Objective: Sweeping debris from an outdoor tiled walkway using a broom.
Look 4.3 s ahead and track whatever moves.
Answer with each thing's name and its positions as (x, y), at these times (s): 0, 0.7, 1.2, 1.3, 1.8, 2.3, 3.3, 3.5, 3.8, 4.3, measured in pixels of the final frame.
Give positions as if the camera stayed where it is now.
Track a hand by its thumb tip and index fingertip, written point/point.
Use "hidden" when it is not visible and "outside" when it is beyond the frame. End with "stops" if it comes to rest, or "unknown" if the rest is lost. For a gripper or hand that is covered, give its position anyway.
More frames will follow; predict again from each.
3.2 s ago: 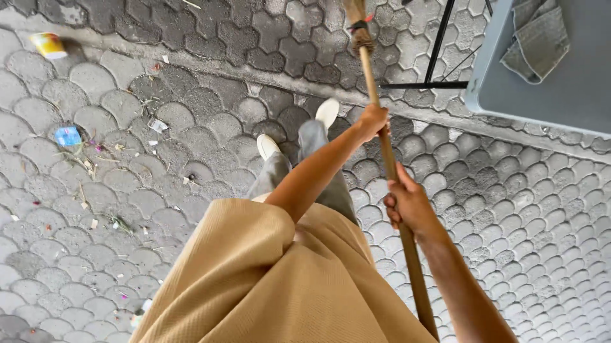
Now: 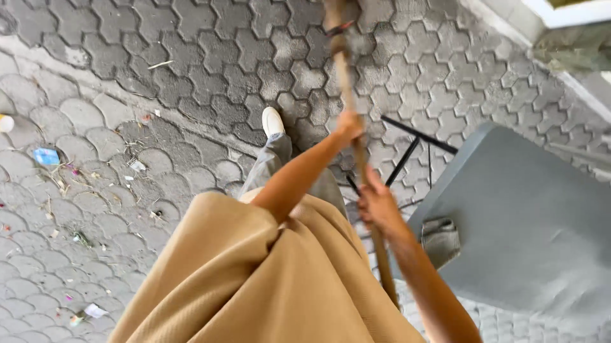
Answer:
wooden-handled straw broom: (355, 138) (470, 117) (427, 86) (475, 77) (339, 62) (395, 42) (214, 53) (171, 45) outside outside
left hand: (351, 120)/(346, 118) (459, 104)/(456, 109) (393, 71)/(384, 66) (439, 60)/(434, 57) (347, 93)/(344, 93) (387, 23)/(377, 29) (252, 68)/(251, 74) (203, 49)/(201, 58) outside outside
right hand: (364, 193)/(369, 170) (491, 156)/(498, 135) (496, 120)/(485, 98) (548, 114)/(535, 90) (430, 105)/(411, 85) (410, 61)/(410, 36) (250, 86)/(242, 63) (224, 83)/(215, 61) (270, 9)/outside outside

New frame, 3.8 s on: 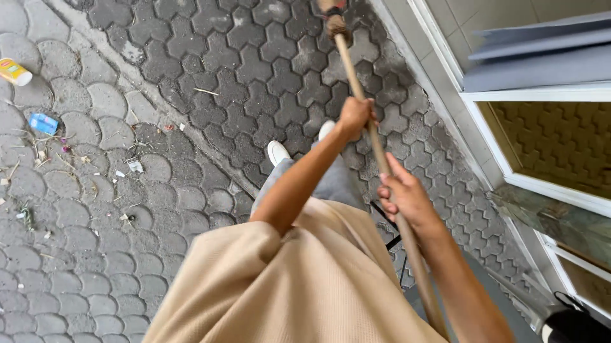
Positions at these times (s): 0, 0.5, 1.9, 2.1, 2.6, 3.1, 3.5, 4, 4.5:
wooden-handled straw broom: (373, 136) (294, 92) outside outside (347, 1) (398, 31) (407, 34) (408, 4) outside
left hand: (369, 100)/(370, 109) (302, 90)/(302, 96) (275, 59)/(267, 57) (274, 83)/(270, 76) (339, 91)/(333, 88) (370, 77)/(364, 70) (379, 84)/(379, 76) (383, 49)/(382, 34) outside
right hand: (382, 176)/(388, 152) (348, 137)/(339, 115) outside/(342, 6) outside outside outside outside outside outside

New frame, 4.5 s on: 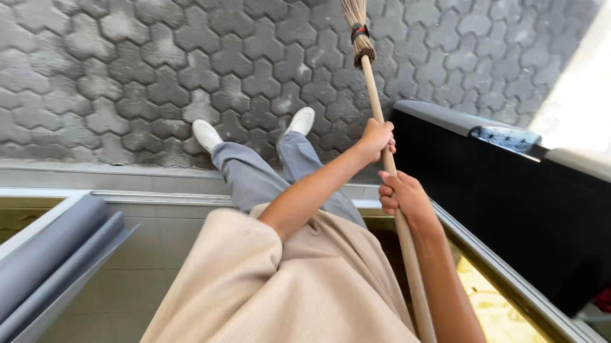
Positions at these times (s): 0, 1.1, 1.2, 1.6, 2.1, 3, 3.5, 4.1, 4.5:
wooden-handled straw broom: (387, 157) (303, 95) (258, 103) (386, 113) (233, 44) outside outside outside outside
left hand: (386, 124)/(383, 125) (314, 100)/(310, 102) (270, 103)/(264, 106) (386, 106)/(374, 103) (251, 53)/(244, 56) (243, 30)/(231, 29) outside outside outside
right hand: (378, 173)/(377, 174) (336, 152)/(329, 139) (300, 146)/(292, 136) (391, 132)/(392, 121) (272, 76)/(268, 67) (247, 40)/(244, 33) (298, 4)/outside outside outside

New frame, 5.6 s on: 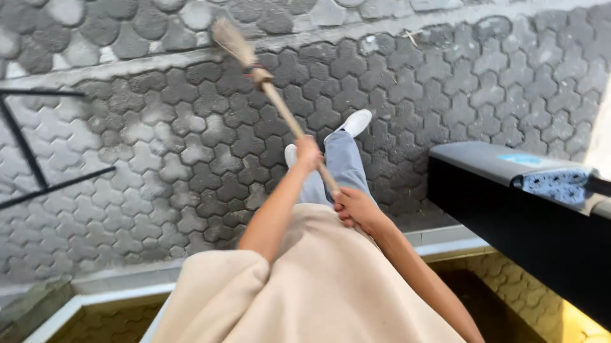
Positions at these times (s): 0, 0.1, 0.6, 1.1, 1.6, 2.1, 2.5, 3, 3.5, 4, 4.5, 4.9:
wooden-handled straw broom: (301, 139) (342, 143) (280, 128) (402, 95) (295, 87) (357, 45) (228, 69) (258, 8) (322, 22) outside outside outside
left hand: (308, 140)/(308, 144) (352, 145)/(353, 148) (293, 125)/(296, 131) (415, 107)/(407, 110) (306, 95)/(304, 101) (376, 72)/(372, 79) (257, 84)/(252, 91) (287, 34)/(289, 44) (332, 48)/(331, 52) (242, 8)/(247, 23) outside (244, 7)/(251, 17)
right hand: (336, 196)/(331, 194) (368, 203)/(362, 198) (301, 149)/(301, 151) (422, 123)/(419, 123) (325, 95)/(321, 98) (367, 81)/(366, 82) (242, 75)/(240, 80) (267, 32)/(270, 35) (326, 24)/(328, 25) outside outside outside

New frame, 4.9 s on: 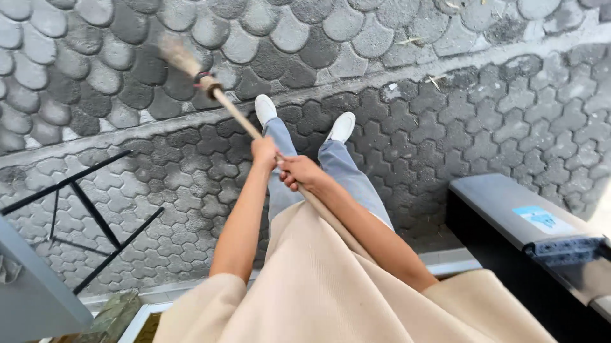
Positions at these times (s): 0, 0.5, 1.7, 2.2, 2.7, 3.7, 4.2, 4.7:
wooden-handled straw broom: (262, 143) (275, 117) (200, 97) (215, 56) (297, 63) outside outside outside
left hand: (273, 139)/(279, 144) (294, 129)/(298, 135) (225, 103)/(224, 106) (235, 69)/(247, 78) (309, 60)/(303, 63) (330, 11)/(331, 23) outside/(234, 10) outside
right hand: (283, 162)/(279, 161) (294, 167)/(295, 153) (203, 117)/(203, 117) (218, 98)/(225, 93) (282, 65)/(284, 67) (309, 25)/(310, 23) outside outside

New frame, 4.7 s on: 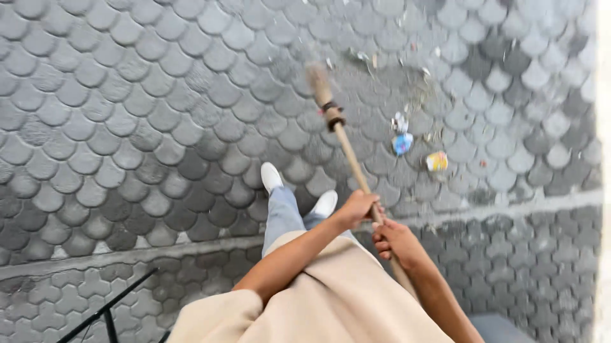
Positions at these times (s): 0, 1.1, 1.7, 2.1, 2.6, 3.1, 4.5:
wooden-handled straw broom: (363, 186) (168, 120) (197, 5) (189, 75) (155, 118) (166, 193) (269, 173)
left hand: (379, 195)/(378, 203) (186, 121)/(191, 120) (205, 12)/(202, 17) (207, 63)/(204, 75) (160, 78)/(163, 86) (164, 206)/(163, 215) (265, 164)/(264, 176)
right hand: (377, 226)/(375, 222) (199, 143)/(202, 148) (196, 12)/(195, 15) (167, 60)/(183, 62) (210, 137)/(217, 131) (272, 230)/(270, 222) (282, 157)/(279, 158)

